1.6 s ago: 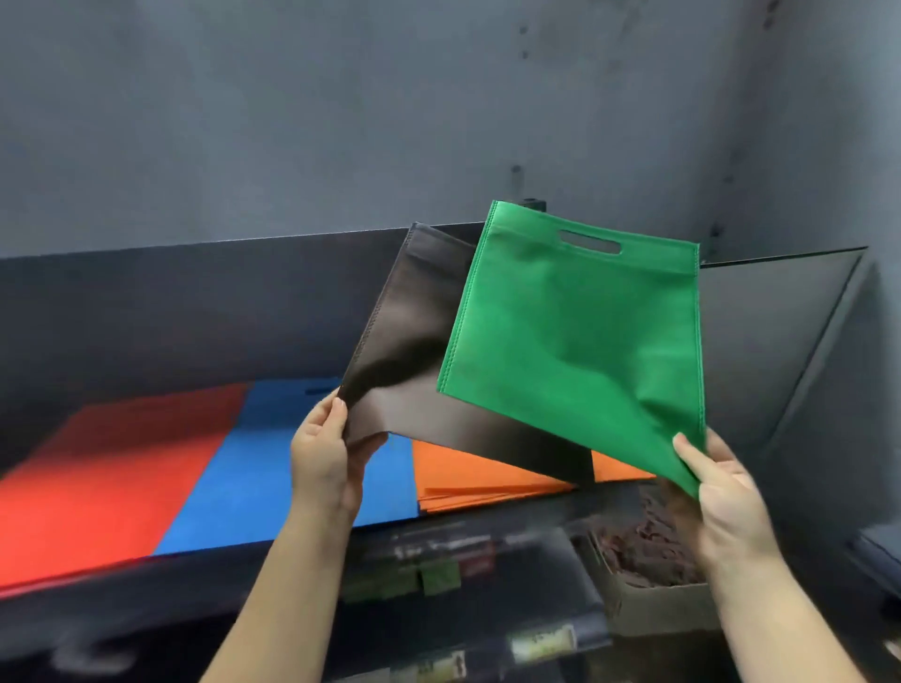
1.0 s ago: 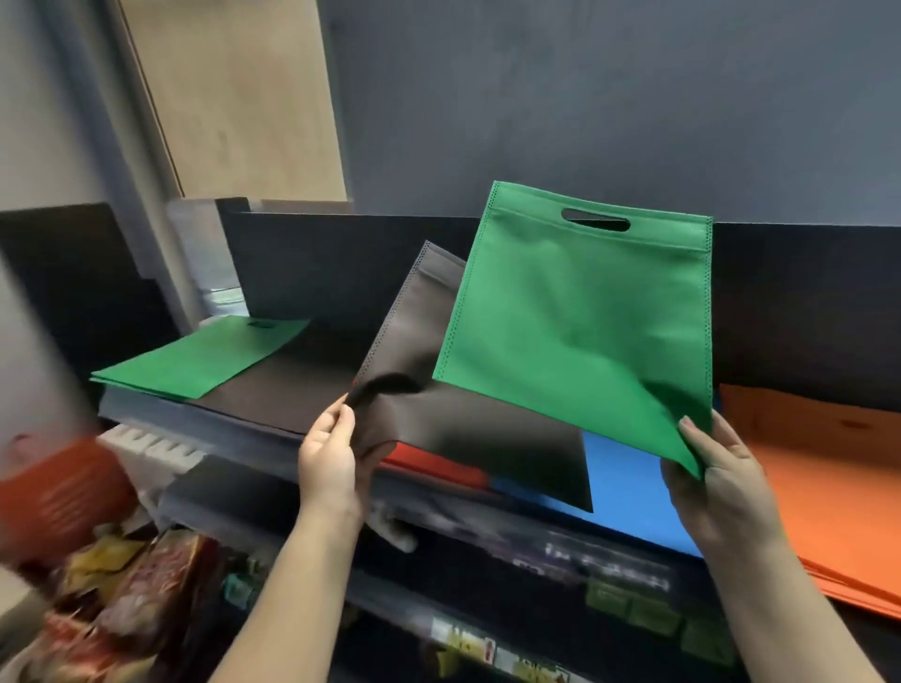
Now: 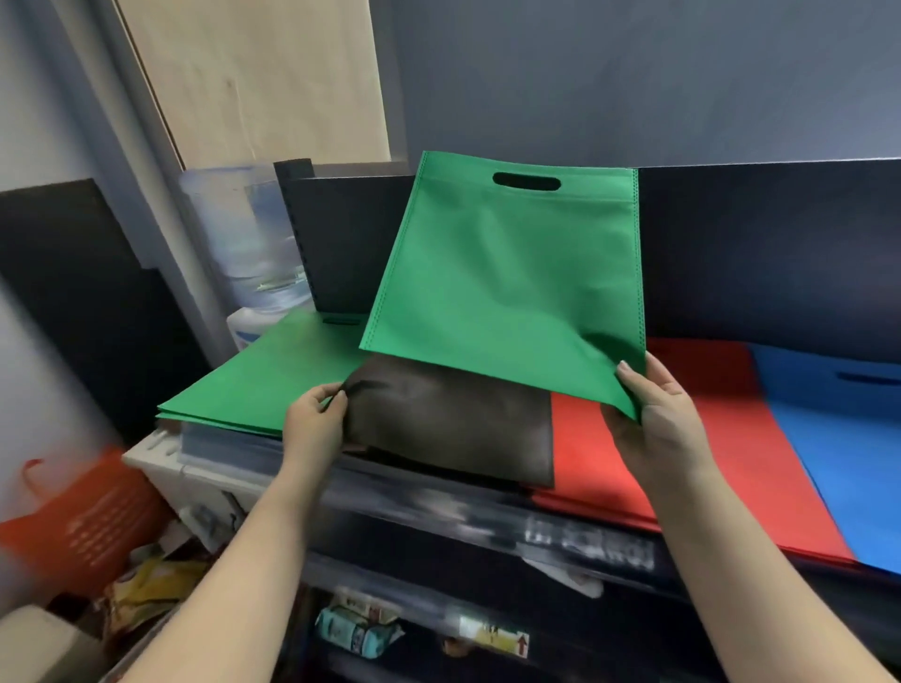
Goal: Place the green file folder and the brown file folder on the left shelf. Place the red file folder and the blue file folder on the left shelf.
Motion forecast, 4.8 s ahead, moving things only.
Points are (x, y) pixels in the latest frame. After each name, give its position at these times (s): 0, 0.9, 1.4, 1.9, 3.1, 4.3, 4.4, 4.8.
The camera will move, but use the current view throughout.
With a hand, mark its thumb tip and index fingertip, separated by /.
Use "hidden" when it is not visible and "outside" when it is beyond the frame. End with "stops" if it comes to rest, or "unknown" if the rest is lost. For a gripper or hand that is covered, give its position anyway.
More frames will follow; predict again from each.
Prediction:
green fabric bag folder: (518, 275) (348, 274) (219, 323) (235, 361) hidden hidden hidden hidden
brown fabric bag folder: (453, 408) (396, 402) stops
left hand: (341, 394)/(349, 390) (232, 293)/(274, 306) (203, 367)/(207, 351) (211, 374)/(214, 361) outside unknown
right hand: (608, 364)/(607, 338) (448, 341)/(443, 316) (322, 370)/(318, 347) (338, 395)/(362, 374) unknown

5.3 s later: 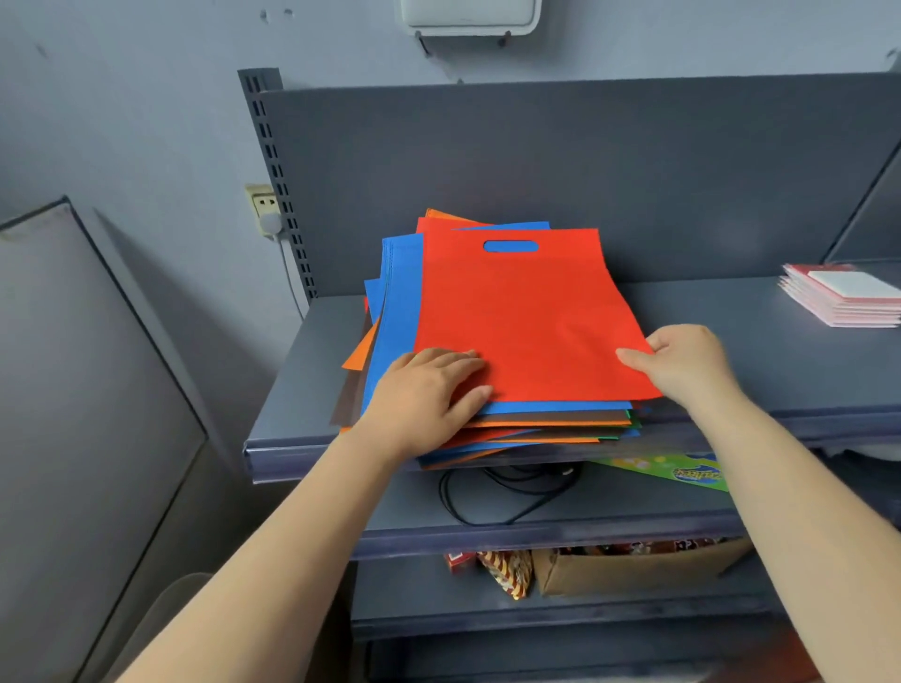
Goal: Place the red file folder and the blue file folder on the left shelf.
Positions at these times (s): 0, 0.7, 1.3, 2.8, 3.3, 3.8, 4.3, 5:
red fabric bag folder: (524, 315) (570, 309) (554, 314) hidden hidden hidden hidden hidden
blue fabric bag folder: (401, 310) (428, 333) (408, 331) hidden hidden hidden hidden hidden
left hand: (486, 383)/(483, 349) (386, 360)/(355, 378) (352, 350)/(350, 353) unknown
right hand: (616, 350)/(645, 366) (655, 350)/(655, 337) (647, 351)/(641, 323) unknown

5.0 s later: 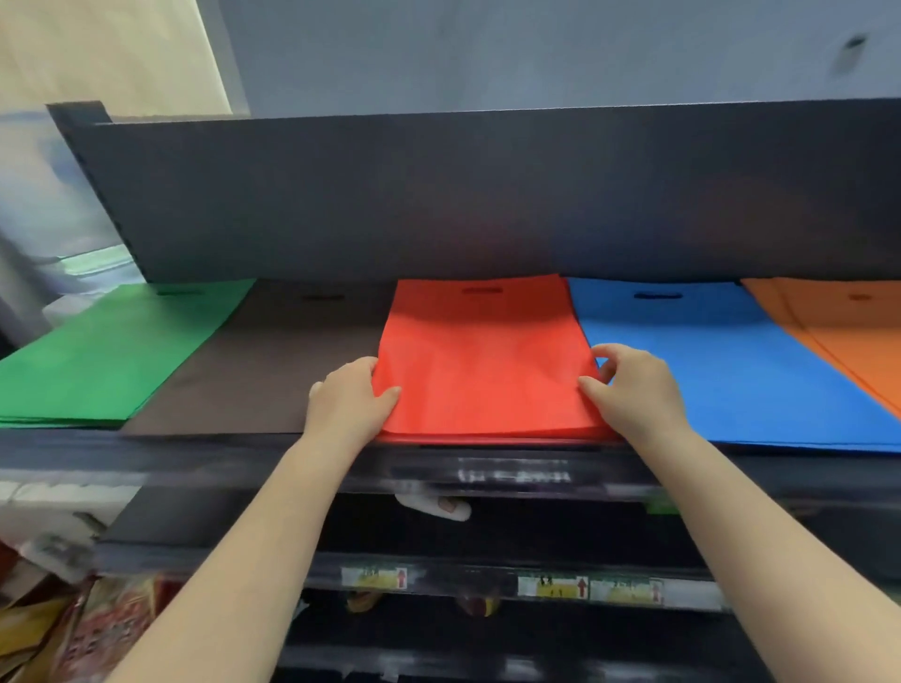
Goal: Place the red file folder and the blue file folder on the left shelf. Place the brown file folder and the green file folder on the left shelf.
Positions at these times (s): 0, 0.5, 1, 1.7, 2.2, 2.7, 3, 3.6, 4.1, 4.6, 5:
red fabric bag folder: (487, 359) (511, 357) stops
left hand: (396, 381)/(381, 365) (533, 315)/(521, 283) outside outside outside outside outside outside outside outside outside
right hand: (582, 371)/(588, 347) (663, 301)/(674, 276) outside unknown

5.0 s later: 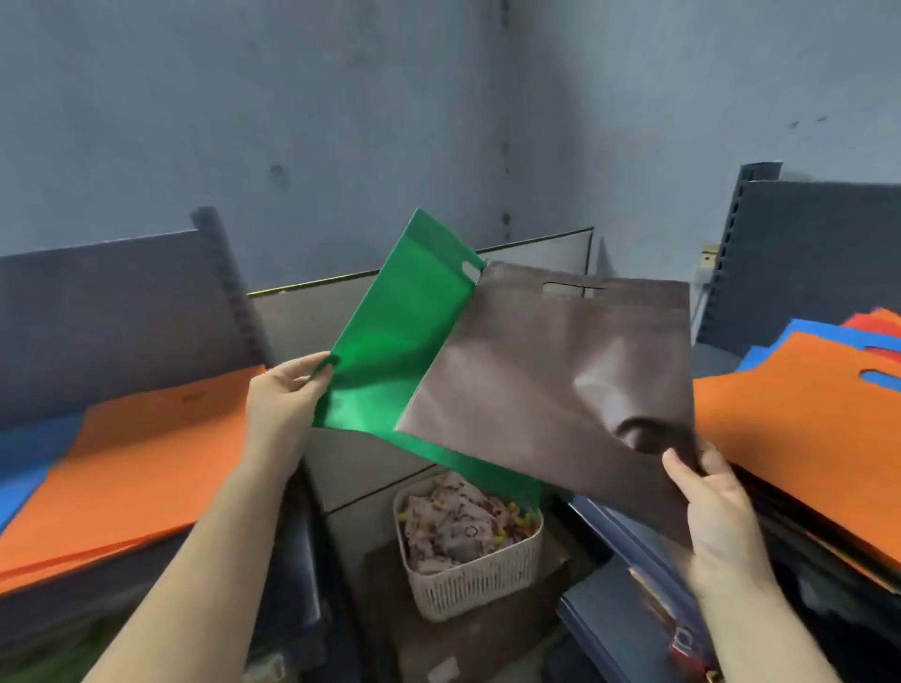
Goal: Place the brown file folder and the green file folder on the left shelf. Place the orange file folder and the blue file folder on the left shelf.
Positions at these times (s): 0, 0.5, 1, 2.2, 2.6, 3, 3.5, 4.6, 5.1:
brown fabric bag folder: (563, 387) (160, 366) outside hidden hidden outside outside outside outside
green fabric bag folder: (401, 345) outside outside hidden hidden hidden hidden hidden hidden
left hand: (327, 369)/(329, 349) outside unknown
right hand: (661, 451)/(661, 424) (251, 431)/(245, 402) outside unknown

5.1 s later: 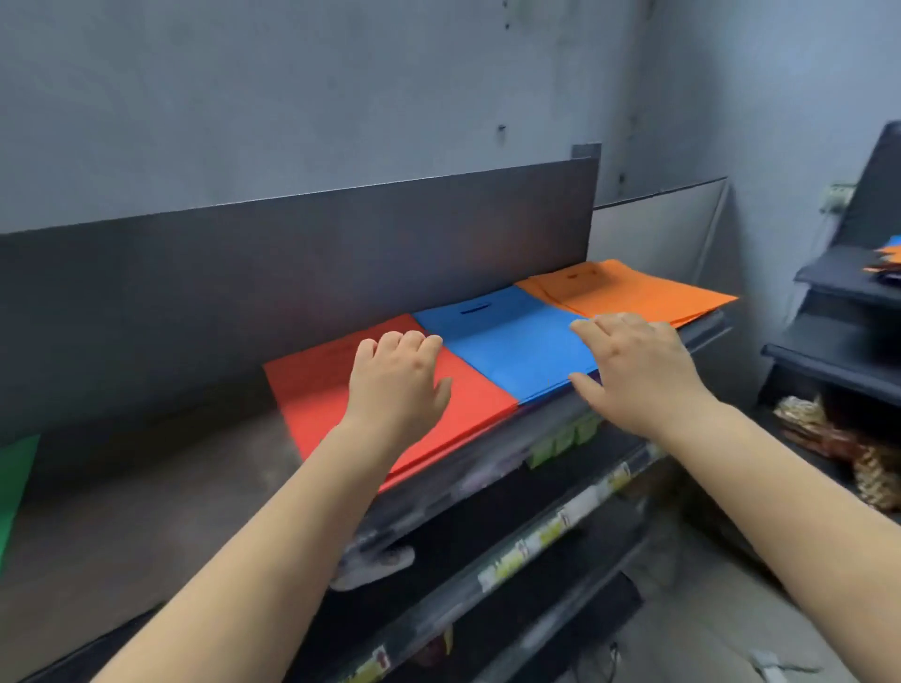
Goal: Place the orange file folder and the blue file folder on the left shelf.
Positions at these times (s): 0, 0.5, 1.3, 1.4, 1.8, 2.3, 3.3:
left hand: (450, 370)/(437, 329) (735, 348)/(716, 306) outside outside outside outside outside/(886, 256)
right hand: (564, 368)/(570, 315) (859, 358)/(871, 301) outside outside outside outside outside

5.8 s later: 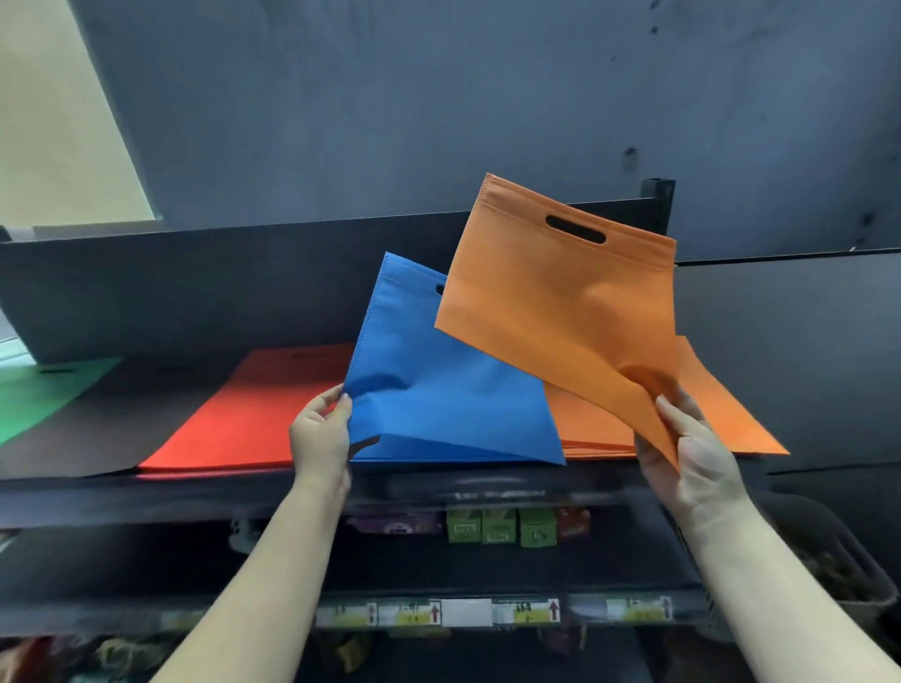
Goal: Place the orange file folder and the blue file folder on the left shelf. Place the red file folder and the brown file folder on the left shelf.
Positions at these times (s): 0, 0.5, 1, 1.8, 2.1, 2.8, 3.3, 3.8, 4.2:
orange fabric bag folder: hidden hidden (597, 309) (736, 360) (736, 360) hidden hidden hidden hidden
blue fabric bag folder: (436, 377) (442, 404) (436, 405) (436, 405) (436, 405) hidden hidden hidden hidden
left hand: (344, 395)/(347, 386) (348, 407)/(348, 400) (497, 329)/(507, 334) (616, 382)/(592, 363) (811, 366)/(794, 327) outside outside outside outside

